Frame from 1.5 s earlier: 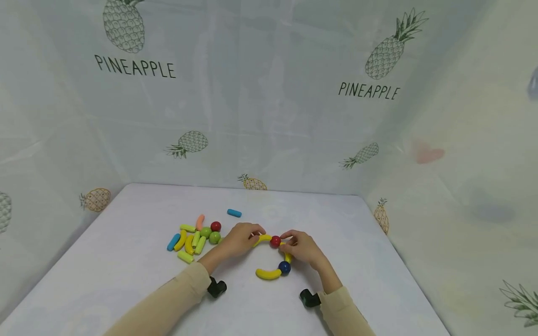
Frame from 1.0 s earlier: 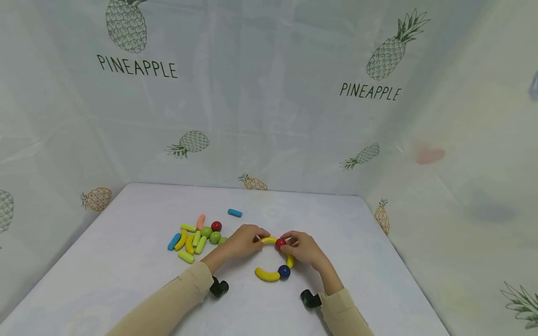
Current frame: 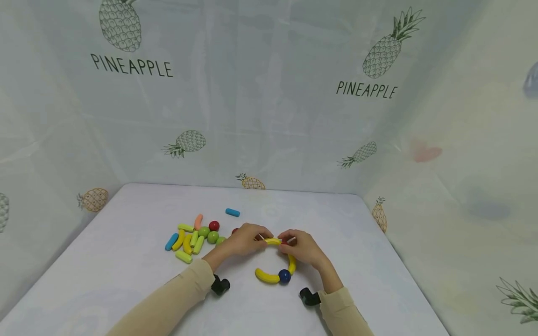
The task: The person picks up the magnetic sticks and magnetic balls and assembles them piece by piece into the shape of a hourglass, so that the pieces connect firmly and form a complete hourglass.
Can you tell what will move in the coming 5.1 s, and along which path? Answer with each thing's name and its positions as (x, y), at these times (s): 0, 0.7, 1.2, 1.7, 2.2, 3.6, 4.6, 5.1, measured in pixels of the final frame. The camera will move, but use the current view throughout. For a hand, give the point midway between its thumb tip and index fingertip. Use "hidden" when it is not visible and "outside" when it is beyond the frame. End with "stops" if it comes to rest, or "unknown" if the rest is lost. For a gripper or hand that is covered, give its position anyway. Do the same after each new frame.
red magnetic ball: (235, 231) (235, 231) (235, 231) (235, 231) (239, 234) (260, 246) stops
left hand: (270, 245) (271, 247) (252, 232) (244, 234) (243, 239) (263, 252) stops

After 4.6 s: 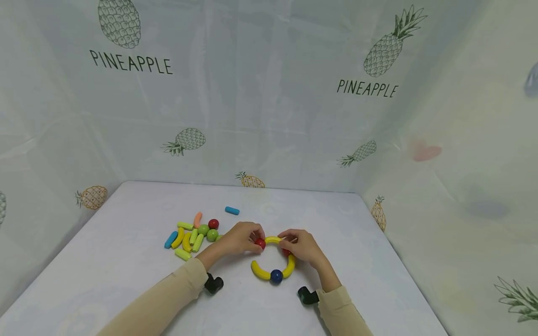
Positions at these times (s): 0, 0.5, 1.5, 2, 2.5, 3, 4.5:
left hand: (264, 249) (265, 249) (257, 245) (252, 259) (254, 265) (252, 270) (252, 254)

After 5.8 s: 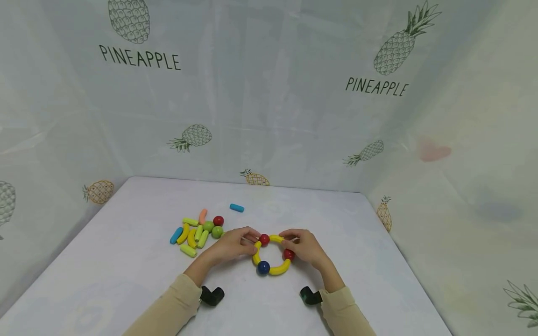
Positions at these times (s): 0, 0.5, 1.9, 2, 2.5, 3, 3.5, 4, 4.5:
left hand: (260, 247) (259, 245) (260, 246) (260, 246) (259, 245) (250, 225) (245, 207) (239, 209) (238, 213)

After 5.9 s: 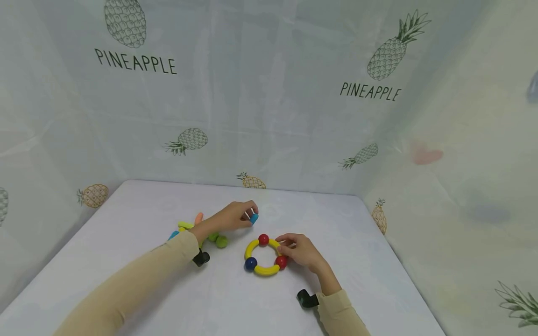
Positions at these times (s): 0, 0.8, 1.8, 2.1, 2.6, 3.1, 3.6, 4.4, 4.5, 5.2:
red magnetic ball: (263, 240) (266, 238) (267, 240) (267, 240) (267, 241) (268, 240) (273, 240) stops
short blue magnetic stick: (254, 218) (265, 225) (269, 228) (269, 228) (270, 229) (270, 228) (276, 230) (281, 231) stops
left hand: (255, 222) (267, 229) (269, 231) (268, 232) (267, 233) (256, 226) (219, 214) (196, 240) (197, 241) (185, 259)
right hand: (277, 249) (279, 248) (279, 247) (277, 235) (271, 230) (271, 231) (278, 232) (283, 234) stops

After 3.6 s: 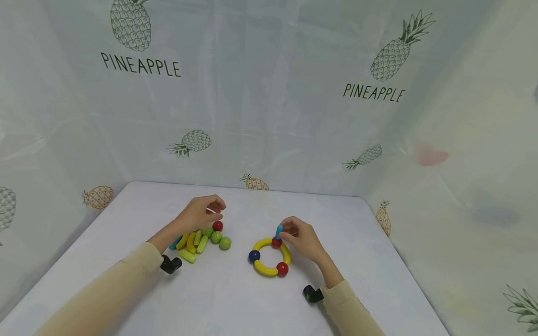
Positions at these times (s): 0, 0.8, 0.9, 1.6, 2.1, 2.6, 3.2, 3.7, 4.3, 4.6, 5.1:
short light green magnetic stick: (187, 256) (187, 256) (187, 256) (187, 256) (189, 257) (196, 250) (235, 231) (255, 238) (260, 241) (260, 241) (256, 238)
left hand: (222, 215) (200, 241) (200, 242) (189, 260) (190, 265) (196, 257) (235, 236) (256, 242) (261, 246) (260, 245) (257, 240)

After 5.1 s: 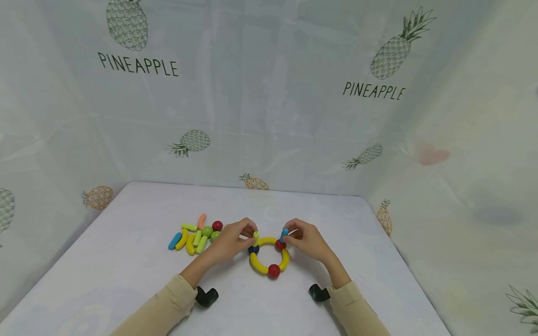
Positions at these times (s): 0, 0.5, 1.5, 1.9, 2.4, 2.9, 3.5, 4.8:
left hand: (256, 240) (255, 237) (254, 238) (254, 238) (254, 238) (253, 236) (226, 220) (194, 232)

